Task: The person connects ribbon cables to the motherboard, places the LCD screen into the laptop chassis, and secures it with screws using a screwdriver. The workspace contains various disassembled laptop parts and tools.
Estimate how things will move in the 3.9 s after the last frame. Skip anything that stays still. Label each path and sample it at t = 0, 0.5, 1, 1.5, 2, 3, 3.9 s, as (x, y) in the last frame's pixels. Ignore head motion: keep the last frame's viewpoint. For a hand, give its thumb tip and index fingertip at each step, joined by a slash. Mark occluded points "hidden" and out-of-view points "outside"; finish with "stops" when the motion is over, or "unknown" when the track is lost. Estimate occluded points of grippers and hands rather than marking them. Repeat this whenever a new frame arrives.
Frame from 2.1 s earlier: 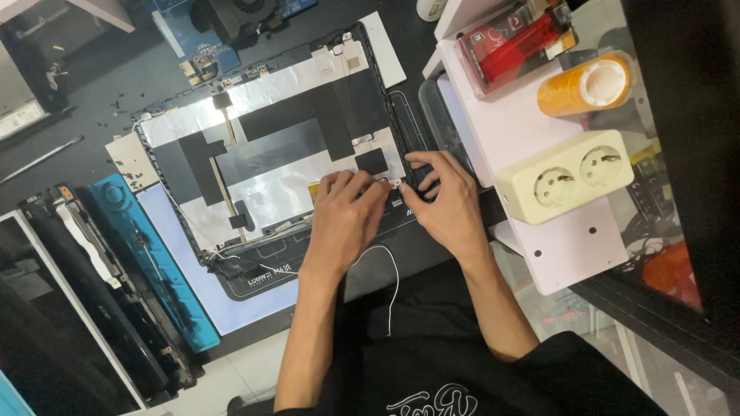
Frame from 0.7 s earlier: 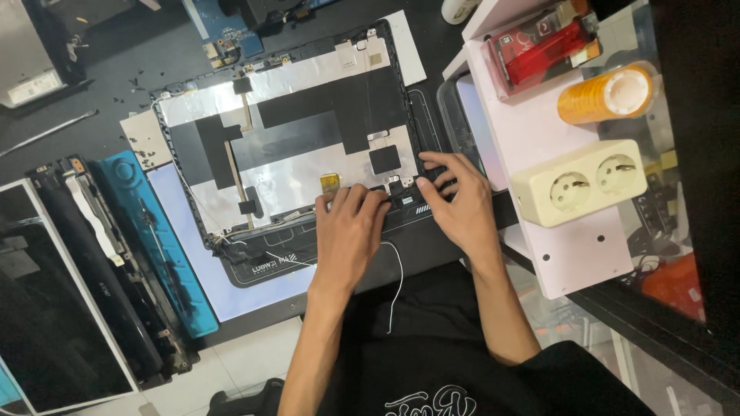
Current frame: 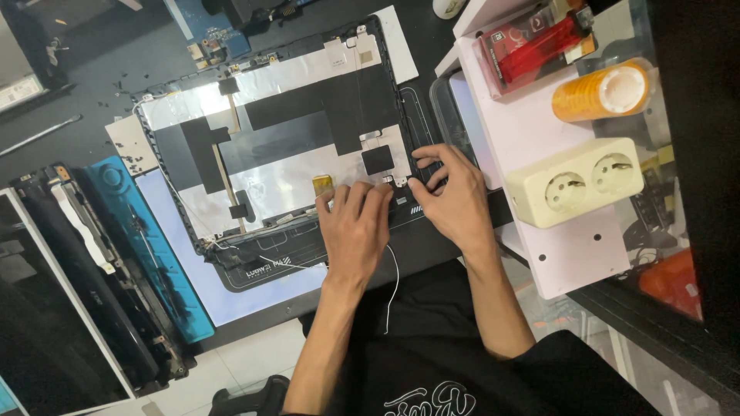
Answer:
thin white antenna wire: (275, 262) (275, 262) (275, 262) (275, 262) (277, 260) (284, 242) (261, 242)
laptop lid cover with foil lining: (275, 136) (273, 136) (279, 138) (293, 137) (253, 154) (272, 131) (268, 136)
left hand: (388, 194)/(385, 187) (393, 223)/(394, 212) (342, 288)/(338, 280) (294, 340)/(295, 336) (220, 251)/(209, 239) (135, 107)/(129, 103) (126, 97)/(123, 97)
right hand: (412, 183)/(418, 154) (412, 183)/(418, 155) (407, 184)/(413, 155) (403, 183)/(408, 159) (271, 280)/(261, 254) (178, 125)/(156, 98) (174, 122)/(141, 96)

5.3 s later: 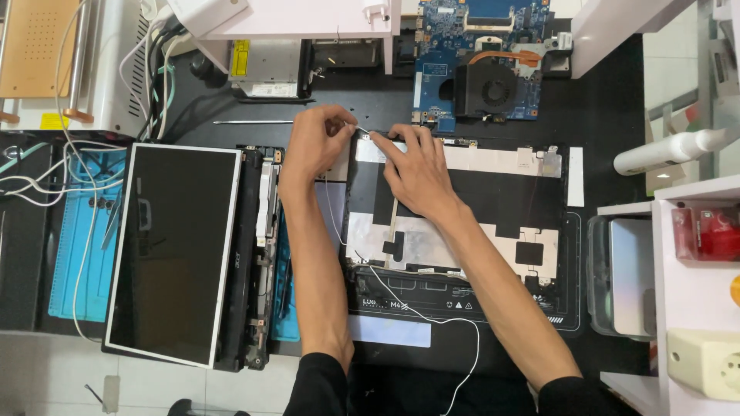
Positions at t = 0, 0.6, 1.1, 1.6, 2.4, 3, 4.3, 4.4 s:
thin white antenna wire: (372, 270) (374, 266) (375, 266) (374, 266) (370, 274) (364, 277) (360, 281) (360, 281)
left hand: (351, 129)/(351, 121) (341, 134)/(346, 129) (340, 138)/(347, 131) (337, 134)/(344, 128) (338, 139)/(346, 135) stops
right hand: (391, 163)/(373, 136) (373, 166)/(371, 137) (374, 164)/(364, 138) (374, 166)/(363, 137) (376, 164)/(360, 138) (375, 164)/(360, 137) (376, 164)/(358, 144) (376, 164)/(358, 144)

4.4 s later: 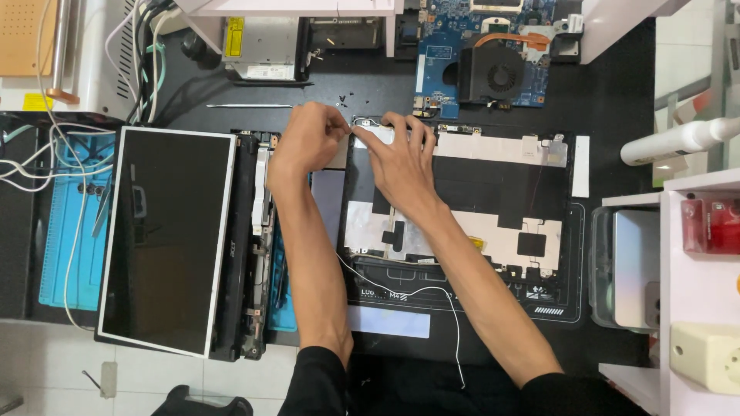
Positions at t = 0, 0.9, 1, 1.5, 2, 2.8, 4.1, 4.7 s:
left hand: (333, 131)/(344, 126) (335, 147)/(343, 138) (329, 142)/(342, 137) (338, 140)/(341, 135) (336, 155)/(339, 149) (334, 159)/(342, 152) (332, 171)/(335, 163) (338, 176)/(340, 171)
right hand: (374, 153)/(355, 131) (373, 153)/(355, 133) (371, 152)/(355, 133) (373, 153)/(357, 139) (372, 153)/(356, 138) (377, 161)/(354, 150) (377, 161)/(350, 155) (371, 166)/(350, 162)

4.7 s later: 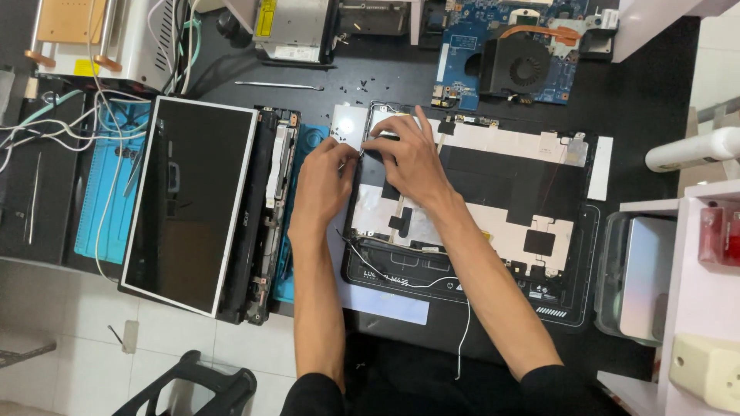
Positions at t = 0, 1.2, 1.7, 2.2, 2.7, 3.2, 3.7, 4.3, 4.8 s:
thin white antenna wire: (363, 260) (362, 264) (363, 266) (362, 268) (362, 269) (360, 268) (363, 275) stops
left hand: (352, 159)/(354, 155) (349, 180)/(351, 175) (348, 185)/(354, 177) (344, 195)/(349, 188) (339, 199)/(348, 187) (339, 196)/(348, 188) (342, 209)/(350, 198) (340, 205)/(344, 198) (339, 215)/(347, 202)
right hand: (386, 153)/(366, 147) (366, 162)/(365, 156) (362, 166)/(367, 154) (359, 169)/(365, 154) (361, 175)/(366, 155) (359, 178)/(363, 155) (359, 178)/(363, 154) (357, 184)/(363, 156) (356, 189)/(363, 156)

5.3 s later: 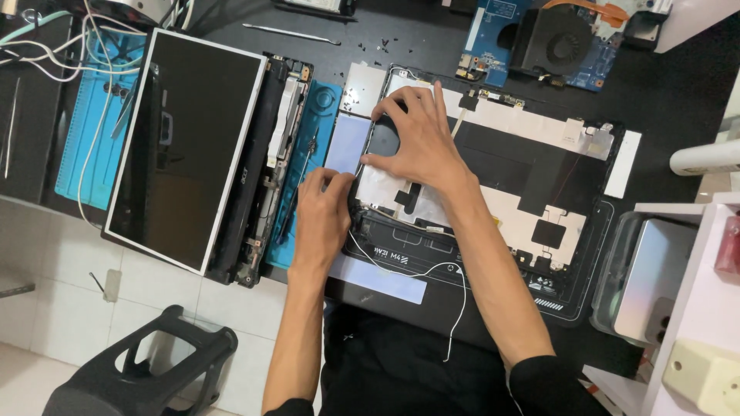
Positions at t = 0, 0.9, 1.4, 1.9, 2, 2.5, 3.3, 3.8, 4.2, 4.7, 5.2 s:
thin white antenna wire: (362, 251) (347, 261) (348, 262) (342, 265) (342, 265) (342, 267) (344, 273) (343, 283) stops
left hand: (344, 188)/(351, 177) (339, 194)/(344, 183) (338, 199)/(349, 186) (339, 196)/(347, 186) (337, 196)/(347, 186) (341, 200)/(346, 187) (341, 212)/(355, 192) (344, 212)/(344, 201) (333, 219)/(344, 200) (334, 217)/(342, 200) (341, 219)/(340, 203)
right hand: (366, 164)/(377, 121) (368, 173)/(379, 119) (367, 175)/(379, 120) (366, 178)/(379, 118) (367, 178)/(379, 119) (366, 181)/(379, 117) (365, 180)/(380, 117) (363, 184)/(377, 119) (362, 183)/(377, 119) (355, 204)/(377, 118) (355, 203)/(379, 118)

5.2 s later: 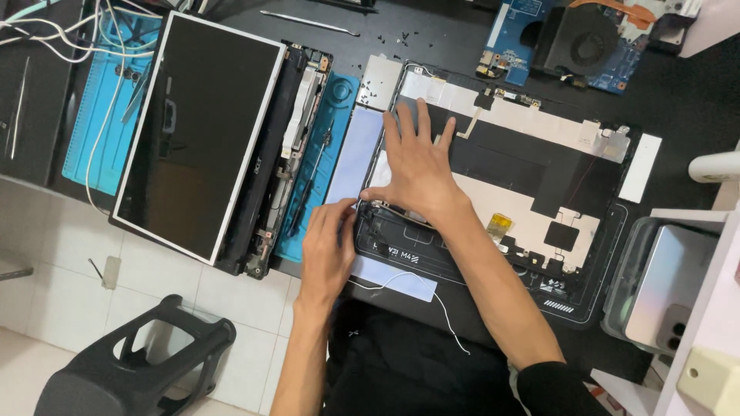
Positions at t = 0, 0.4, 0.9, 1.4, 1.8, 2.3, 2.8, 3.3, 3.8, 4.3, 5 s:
thin white antenna wire: (353, 281) (354, 281) (352, 279) (345, 281) (343, 277) (345, 278) (345, 278) (349, 272) (344, 304) (353, 212) (346, 309)
left hand: (351, 216)/(350, 200) (352, 217)/(355, 203) (341, 229)/(357, 202) (343, 216)/(356, 199) (336, 219)/(355, 201) (341, 215)/(356, 200) (343, 215)/(355, 201) (348, 209)/(364, 196) (355, 205)/(356, 201) (352, 212)/(354, 205) (358, 199)/(358, 196)
right hand: (364, 200)/(391, 114) (365, 201)/(391, 115) (375, 194)/(388, 115) (381, 207)/(378, 197) (387, 219)/(384, 213) (391, 219)/(387, 219) (392, 219)/(385, 216) (392, 219)/(386, 214) (393, 218)/(387, 216) (391, 217)/(385, 215) (385, 212)/(384, 205)

